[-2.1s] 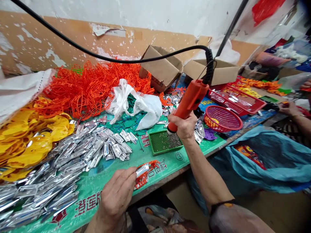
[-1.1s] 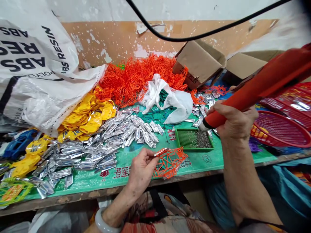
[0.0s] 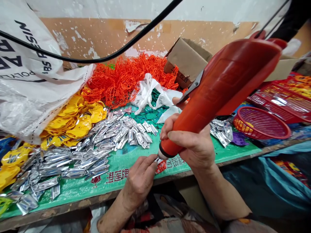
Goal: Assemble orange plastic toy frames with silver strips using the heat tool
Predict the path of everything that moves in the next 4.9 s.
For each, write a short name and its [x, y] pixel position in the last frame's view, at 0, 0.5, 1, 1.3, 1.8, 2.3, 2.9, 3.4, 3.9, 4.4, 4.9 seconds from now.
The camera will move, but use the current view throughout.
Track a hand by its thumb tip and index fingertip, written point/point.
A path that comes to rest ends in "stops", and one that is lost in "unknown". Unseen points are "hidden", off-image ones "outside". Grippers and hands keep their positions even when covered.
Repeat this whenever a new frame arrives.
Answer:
orange corded electric screwdriver: [220, 93] [214, 97] [196, 102] [181, 98] [222, 91] [230, 92] [207, 105] [224, 103] [235, 95] [224, 96] [217, 99]
orange plastic toy car frame: [161, 166] [161, 167] [162, 168] [163, 167] [165, 165] [157, 157] [154, 157] [150, 155] [157, 159] [156, 159] [159, 161]
left hand: [152, 168]/[160, 167] [154, 168]/[161, 168] [153, 168]/[161, 169] [153, 169]/[160, 168] [151, 169]/[162, 165] [149, 164]/[158, 162] [149, 164]/[150, 167] [162, 158]/[160, 155] [160, 163]/[159, 164] [160, 162]/[160, 161] [162, 161]/[163, 160]
right hand: [166, 133]/[171, 133] [164, 137]/[169, 136] [154, 144]/[165, 143] [150, 145]/[160, 130] [164, 138]/[177, 140] [176, 128]/[181, 130] [168, 132]/[172, 130] [176, 134]/[179, 128] [173, 135]/[180, 124] [167, 135]/[173, 128] [161, 139]/[168, 122]

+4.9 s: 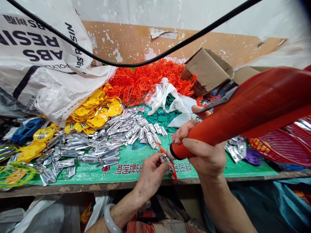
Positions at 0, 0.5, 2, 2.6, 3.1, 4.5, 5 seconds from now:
orange corded electric screwdriver: [245, 110] [240, 118] [247, 124] [256, 127] [252, 128] [281, 114] outside
orange plastic toy car frame: [168, 162] [168, 162] [170, 163] [165, 160] [166, 163] [174, 143] [171, 155]
silver plastic strip: [167, 163] [166, 161] [167, 161] [162, 157] [162, 156] hidden [169, 151]
left hand: [172, 162]/[172, 162] [169, 161]/[171, 162] [170, 162]/[171, 162] [165, 156]/[164, 157] [166, 156]/[164, 157] [165, 141]/[170, 144] [168, 154]/[168, 157]
right hand: [181, 139]/[189, 124] [176, 143]/[183, 132] [176, 143]/[183, 130] [191, 146]/[205, 124] [183, 150]/[196, 126] [217, 130]/[223, 129] [238, 121]/[250, 118]

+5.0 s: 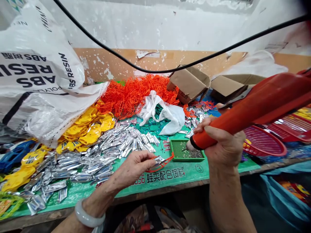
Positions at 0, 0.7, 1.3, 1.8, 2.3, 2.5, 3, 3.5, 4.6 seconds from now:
orange corded electric screwdriver: [250, 109] hidden [194, 138] [210, 147] [195, 146] [189, 147] [190, 150] [195, 163] [160, 116]
orange plastic toy car frame: [161, 162] [155, 182] [152, 178] [151, 180] [151, 180] [151, 180] [151, 180] [152, 179] [128, 187]
silver plastic strip: [159, 159] [155, 174] [157, 173] [155, 175] [154, 174] [154, 174] [155, 175] [155, 174] [137, 189]
left hand: [159, 162]/[160, 165] [157, 172]/[155, 176] [159, 171]/[157, 174] [159, 168]/[155, 174] [159, 169]/[155, 171] [159, 168]/[155, 171] [158, 169]/[155, 172] [159, 172]/[154, 174] [122, 169]/[123, 172]
right hand: [206, 126]/[213, 123] [179, 147]/[182, 143] [176, 148]/[179, 145] [179, 159]/[183, 153] [167, 163]/[172, 154] [165, 163]/[170, 158] [163, 166]/[169, 161] [157, 174]/[162, 171] [164, 143]/[191, 124]

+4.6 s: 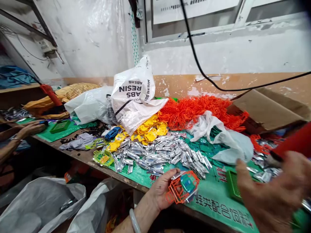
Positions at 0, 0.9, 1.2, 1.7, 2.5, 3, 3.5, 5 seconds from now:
orange plastic toy car frame: [182, 188] [163, 167] [181, 174] [192, 179] [184, 184] [187, 175] [193, 173] [200, 179]
yellow toy car hood: hidden [169, 144] [188, 158] [195, 168] [199, 183] [202, 177] [213, 177] [223, 192]
teal toy car window piece: [187, 184] [171, 165] hidden hidden [195, 192] [198, 184] [200, 183] hidden
left hand: [178, 169]/[179, 172] [155, 160]/[162, 157] [173, 164]/[173, 154] [196, 182]/[189, 163] [185, 173]/[193, 173] [193, 189]/[190, 167] [197, 183]/[198, 171] [211, 201]/[220, 188]
right hand: [234, 163]/[294, 153] [175, 140]/[172, 144] [194, 156]/[196, 162] [200, 170]/[200, 160] [198, 199]/[190, 174] [197, 183]/[192, 165] [206, 183]/[209, 161] [210, 205]/[221, 176]

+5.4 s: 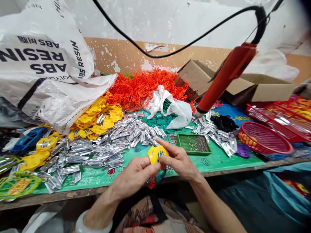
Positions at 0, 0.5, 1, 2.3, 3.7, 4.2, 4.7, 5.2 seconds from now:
orange corded electric screwdriver: [226, 78] [226, 78] [226, 78] [224, 111] [250, 116] [235, 117] [233, 120] [262, 115]
orange plastic toy car frame: [154, 178] [155, 174] [158, 172] [176, 182] [175, 185] stops
silver plastic strip: hidden [147, 172] [148, 172] [167, 179] [167, 179] [166, 179] [166, 182] [166, 182]
yellow toy car hood: [157, 154] [157, 151] [162, 153] [176, 156] [175, 157] stops
teal toy car window piece: [160, 175] [157, 174] [158, 177] [178, 178] stops
left hand: [161, 164]/[158, 179] [157, 153]/[153, 169] unknown
right hand: [159, 159]/[155, 141] [157, 158]/[154, 142] [159, 161]/[160, 158] [201, 116]/[208, 113] [208, 128]/[213, 128] [199, 128]/[202, 127] [193, 132]/[199, 136] [212, 125]/[217, 126]

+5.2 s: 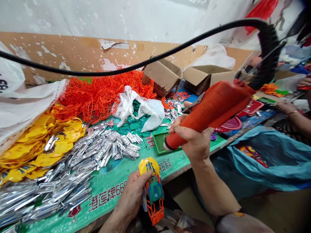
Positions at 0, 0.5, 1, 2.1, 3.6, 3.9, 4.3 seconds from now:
orange corded electric screwdriver: [209, 111] [192, 117] [192, 118] [209, 112] [187, 132] [205, 117] [191, 118]
orange plastic toy car frame: [155, 199] [155, 195] [155, 195] [155, 193] [154, 196] [153, 196] [152, 202]
silver plastic strip: [144, 201] [146, 194] [145, 194] [144, 192] [143, 195] [143, 195] [142, 198]
left hand: [155, 169]/[156, 178] [156, 168]/[158, 173] [155, 168]/[156, 174] [153, 166]/[155, 170] [153, 167]/[154, 169] [153, 168]/[155, 173] [154, 172]/[155, 176]
right hand: [174, 126]/[178, 127] [174, 123]/[178, 123] [173, 124]/[178, 124] [181, 127]/[186, 124] [156, 151]/[161, 148] [174, 131]/[178, 129] [171, 125]/[174, 126]

